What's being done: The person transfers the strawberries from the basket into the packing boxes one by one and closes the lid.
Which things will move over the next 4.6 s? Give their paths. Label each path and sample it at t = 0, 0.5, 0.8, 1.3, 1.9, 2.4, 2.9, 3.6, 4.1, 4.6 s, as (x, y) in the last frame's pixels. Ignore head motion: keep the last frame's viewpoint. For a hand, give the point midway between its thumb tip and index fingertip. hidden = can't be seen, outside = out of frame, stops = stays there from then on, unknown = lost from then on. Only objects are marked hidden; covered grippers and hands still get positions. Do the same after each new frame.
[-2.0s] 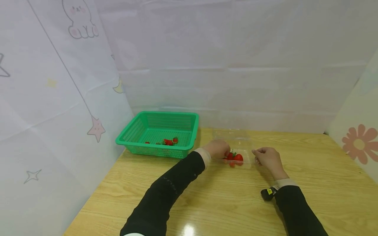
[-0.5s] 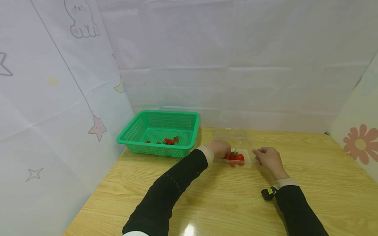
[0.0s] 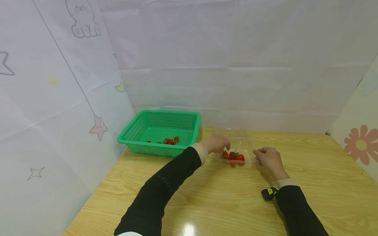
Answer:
left hand: (230, 151) (215, 140) (200, 136) (179, 143) (174, 143) (174, 144) (178, 144) (178, 144) (179, 146) (183, 143)

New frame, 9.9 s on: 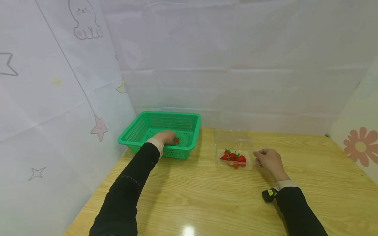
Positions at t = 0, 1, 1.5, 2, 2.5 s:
red strawberry: hidden hidden hidden (175, 138) (188, 130)
left hand: (179, 145) (179, 146) (180, 147) (183, 141) (196, 134)

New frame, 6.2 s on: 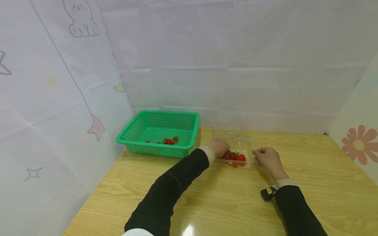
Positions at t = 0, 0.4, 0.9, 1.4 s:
left hand: (227, 152) (227, 152) (219, 138) (196, 129)

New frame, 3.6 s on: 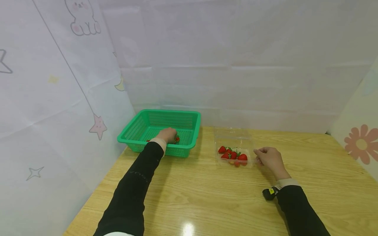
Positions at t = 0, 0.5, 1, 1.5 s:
red strawberry: hidden hidden (177, 135) (191, 127)
left hand: (179, 143) (177, 143) (182, 137) (194, 129)

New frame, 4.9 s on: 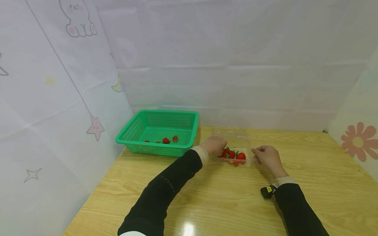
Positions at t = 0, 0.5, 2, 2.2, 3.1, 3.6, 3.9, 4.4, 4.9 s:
left hand: (225, 151) (225, 151) (189, 131) (186, 132) (185, 139) stops

